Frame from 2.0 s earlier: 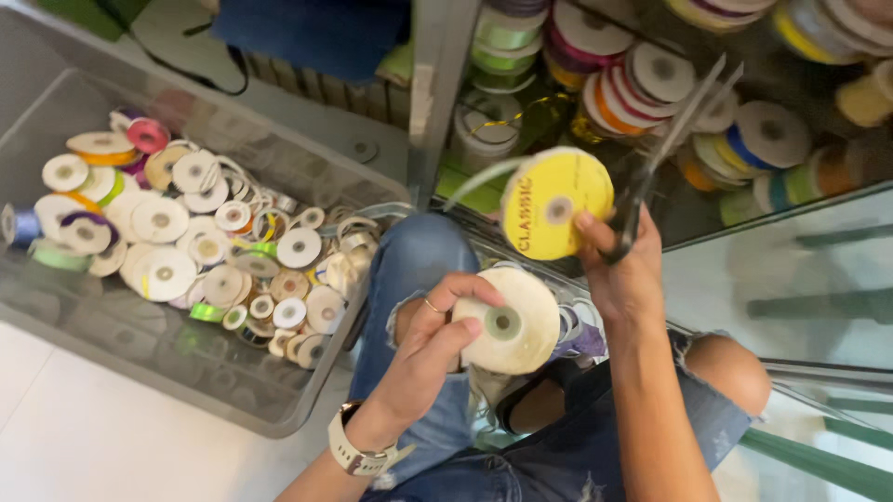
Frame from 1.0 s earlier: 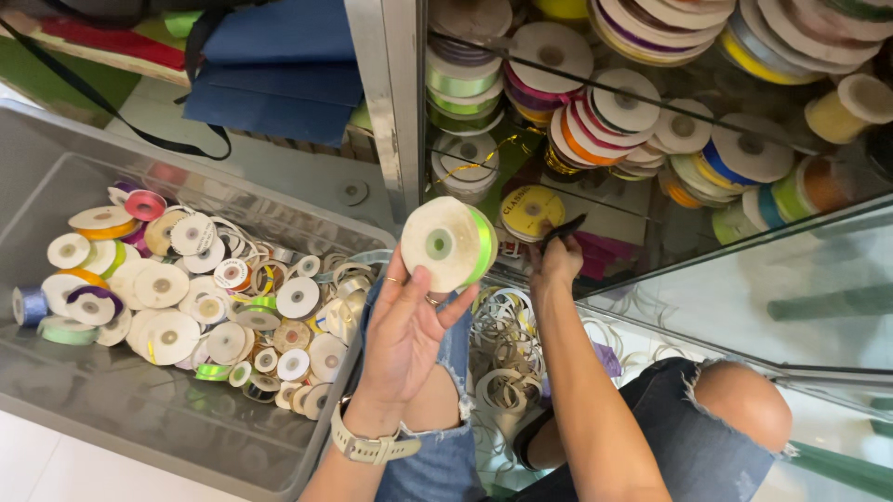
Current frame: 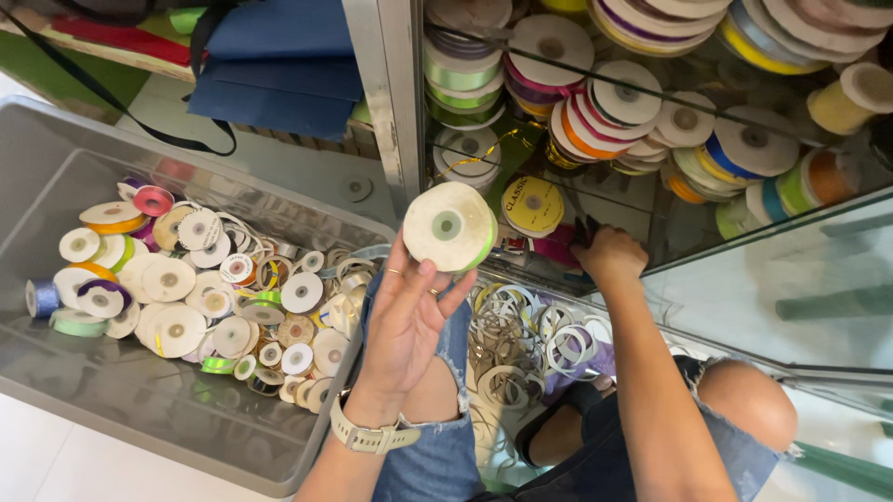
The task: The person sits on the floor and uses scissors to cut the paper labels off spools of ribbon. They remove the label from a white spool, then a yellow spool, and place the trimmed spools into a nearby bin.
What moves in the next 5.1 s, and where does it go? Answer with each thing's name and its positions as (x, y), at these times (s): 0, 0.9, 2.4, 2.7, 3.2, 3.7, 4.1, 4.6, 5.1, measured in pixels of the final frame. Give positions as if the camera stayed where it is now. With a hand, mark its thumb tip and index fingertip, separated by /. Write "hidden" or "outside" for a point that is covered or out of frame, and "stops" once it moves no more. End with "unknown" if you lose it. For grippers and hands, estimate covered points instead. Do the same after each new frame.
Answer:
white spool of green ribbon: (448, 226) (534, 161) (475, 148) (467, 142) (477, 108) (468, 33) (469, 16) stops
stack of white spools with grey ribbon: (467, 17) (467, 17) (471, 4) (493, 14) (570, 135) (558, 119) (569, 40) (557, 12) (569, 26)
left hand: (424, 264)/(414, 215) (510, 180)/(496, 133) (447, 167)/(446, 130) (441, 165)/(435, 129) (466, 138)/(438, 96) (477, 45)/(437, 38) (460, 44)/(456, 47) (511, 82)/(534, 25) (513, 98)/(534, 58)
right hand: (571, 250)/(604, 244) (552, 184)/(566, 156) (506, 8)/(528, 8) (535, 34)/(557, 23) (606, 164)/(597, 168) (598, 141)/(586, 158) (613, 69)/(595, 89) (576, 56)/(565, 63) (551, 182)/(541, 169)

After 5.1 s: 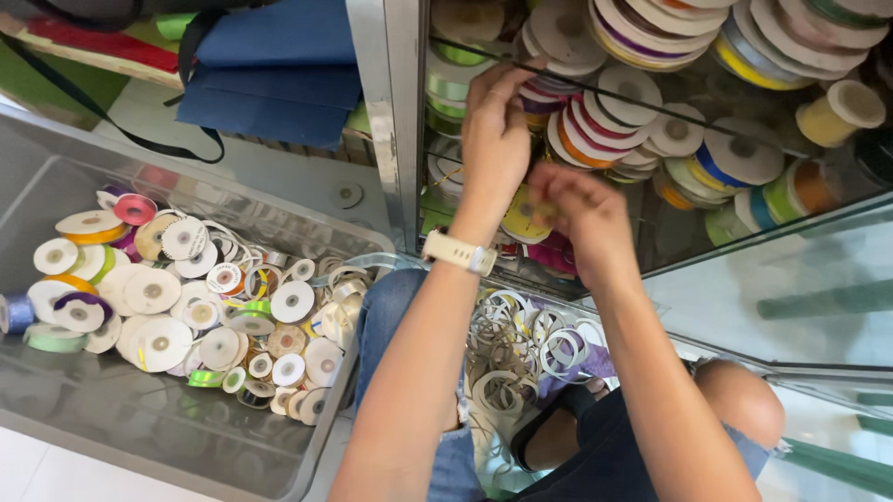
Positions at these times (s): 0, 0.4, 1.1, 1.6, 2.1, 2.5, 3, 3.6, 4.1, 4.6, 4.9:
yellow CLASSIC ribbon spool: (526, 213) (526, 213) (531, 215) (556, 247) (597, 301) (609, 285) (623, 257) (619, 288) (609, 299) (634, 347) (614, 338)
black-handled scissors: hidden hidden (576, 237) (589, 265) (686, 320) (693, 319) (669, 319) (687, 317) (703, 326) (672, 412) (654, 403)
left hand: (511, 108)/(533, 70) (523, 238)/(525, 240) (535, 240)/(533, 215) (543, 208)/(539, 219) (588, 294)/(597, 293) (606, 292)/(610, 253) (587, 267)/(634, 259) (607, 294)/(632, 259) (610, 308)/(617, 283) (602, 344)/(645, 353) (579, 334)/(613, 339)
right hand: (549, 191)/(539, 178) (540, 233)/(545, 223) (568, 264)/(593, 260) (573, 278)/(574, 287) (609, 316)/(641, 307) (619, 318)/(648, 310) (625, 347)/(602, 328) (605, 328)/(633, 298) (627, 344)/(644, 317) (639, 449)/(653, 429) (620, 442)/(634, 422)

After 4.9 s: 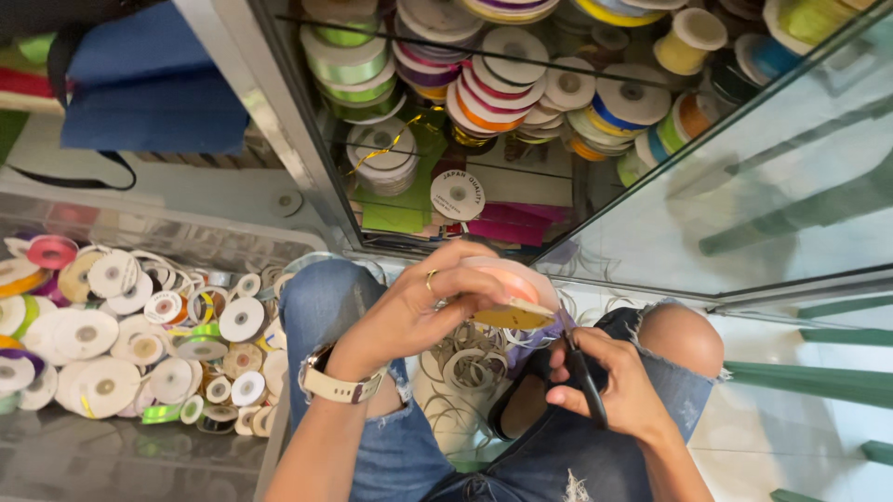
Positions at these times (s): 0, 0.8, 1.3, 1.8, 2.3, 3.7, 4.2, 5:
yellow CLASSIC ribbon spool: (509, 294) (503, 298) (504, 303) (508, 314) (505, 315) (528, 306) (529, 318) (523, 336)
black-handled scissors: (575, 351) (568, 342) (581, 345) (580, 348) (580, 345) (596, 352) (598, 360) (607, 361)
left hand: (482, 297)/(504, 294) (484, 302)/(495, 291) (494, 306)/(511, 295) (500, 321)/(526, 309) (495, 312)/(524, 314) (494, 299)/(514, 297) (491, 311)/(524, 314) (503, 317)/(545, 324)
right hand: (546, 394)/(562, 373) (540, 385)/(563, 369) (557, 387)/(582, 384) (552, 388)/(574, 373) (561, 393)/(588, 378) (551, 374)/(573, 368) (558, 387)/(577, 373) (576, 388)/(612, 390)

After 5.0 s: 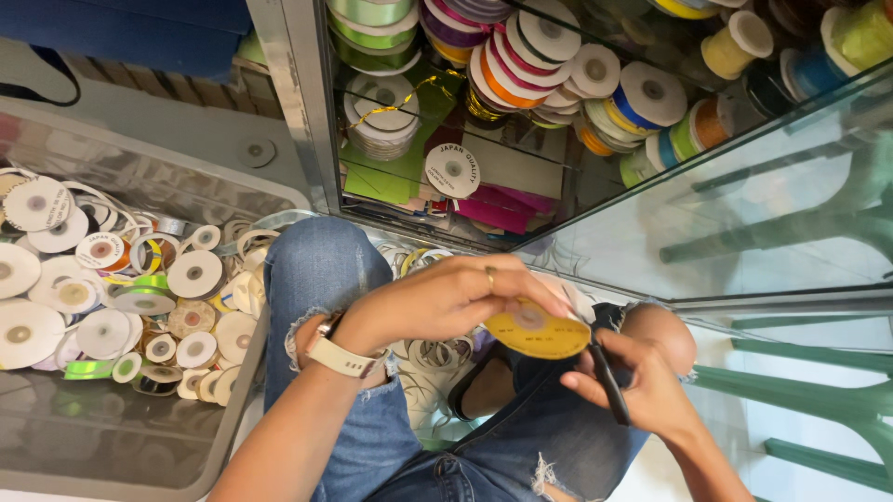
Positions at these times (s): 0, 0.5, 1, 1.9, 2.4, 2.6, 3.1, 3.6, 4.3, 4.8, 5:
yellow CLASSIC ribbon spool: (537, 321) (527, 320) (551, 285) (544, 309) (542, 296) (542, 288) (539, 305) (526, 318) (530, 323) stops
black-handled scissors: (597, 353) (589, 338) (607, 331) (608, 343) (605, 346) (599, 339) (599, 343) (603, 341) (593, 359) (588, 351) (593, 346)
left hand: (515, 299)/(565, 311) (480, 298)/(556, 316) (519, 269)/(542, 245) (501, 293)/(547, 307) (535, 306)/(559, 258) (527, 288)/(562, 283) (505, 299)/(561, 304) (521, 308)/(565, 313) stops
right hand: (564, 377)/(598, 381) (569, 382)/(608, 381) (566, 354)/(592, 357) (580, 380)/(614, 381) (572, 376)/(604, 382) (563, 365)/(590, 375) (568, 367)/(581, 365) (584, 388)/(625, 392) (566, 401)/(584, 395) (569, 393)/(591, 390) (577, 396)/(605, 393)

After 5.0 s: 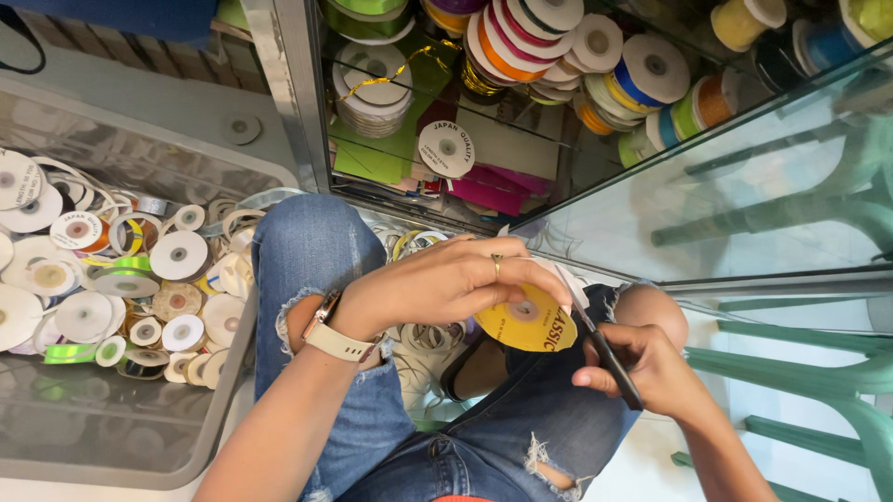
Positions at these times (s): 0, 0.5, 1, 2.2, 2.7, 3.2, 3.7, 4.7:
yellow CLASSIC ribbon spool: (525, 310) (525, 305) (523, 308) (542, 294) (527, 297) (541, 295) stops
black-handled scissors: (590, 329) (588, 341) (585, 335) (593, 333) (599, 340) (595, 346) (594, 339) (607, 341)
left hand: (522, 292)/(565, 300) (511, 285)/(559, 294) (515, 289)/(559, 303) (502, 276)/(554, 288) (524, 282)/(564, 272) (529, 287)/(548, 279) (531, 302)/(567, 291) (521, 289)/(557, 287)
right hand: (573, 379)/(600, 376) (561, 382)/(578, 368) (565, 380)/(589, 372) (562, 373)/(585, 359) (569, 376)/(597, 375) (557, 364)/(586, 357) (553, 370)/(560, 334) (571, 370)/(594, 369)

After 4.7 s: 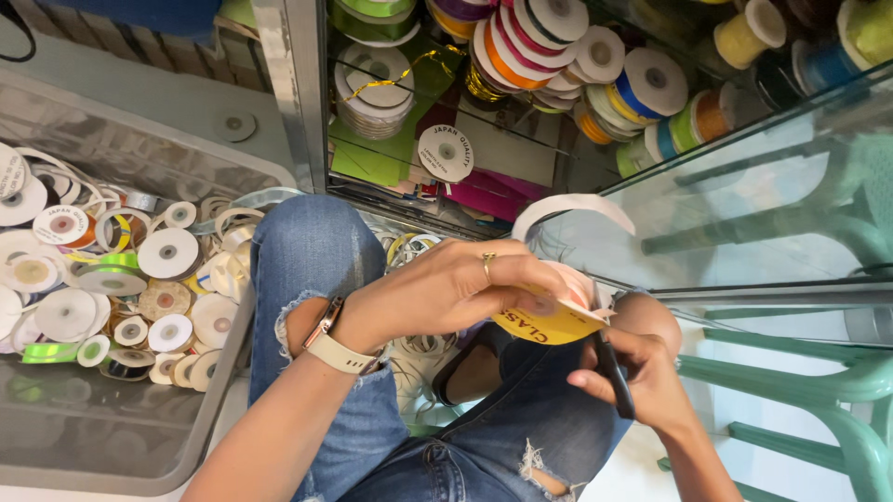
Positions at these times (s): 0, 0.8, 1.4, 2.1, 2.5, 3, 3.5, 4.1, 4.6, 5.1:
yellow CLASSIC ribbon spool: (550, 307) (540, 311) (533, 312) (533, 306) (533, 308) (527, 311) (524, 321) (525, 322) (521, 332) (554, 295)
black-handled scissors: (606, 349) (597, 345) (596, 340) (603, 340) (594, 340) (592, 339) (599, 341) (588, 340) (587, 342) (620, 295)
left hand: (527, 296)/(565, 295) (528, 300)/(571, 300) (529, 301)/(567, 297) (534, 297)/(568, 293) (521, 293)/(554, 304) (517, 296)/(561, 302) (523, 303)/(561, 314) (522, 301)/(568, 315) (537, 321)/(577, 325) (511, 268)/(541, 283)
right hand: (569, 377)/(592, 375) (561, 369)/(578, 364) (567, 376)/(595, 374) (582, 382)/(612, 386) (566, 381)/(589, 374) (564, 383)/(591, 372) (581, 391)/(612, 384) (566, 384)/(600, 377) (579, 400)/(601, 383) (610, 345)/(564, 327)

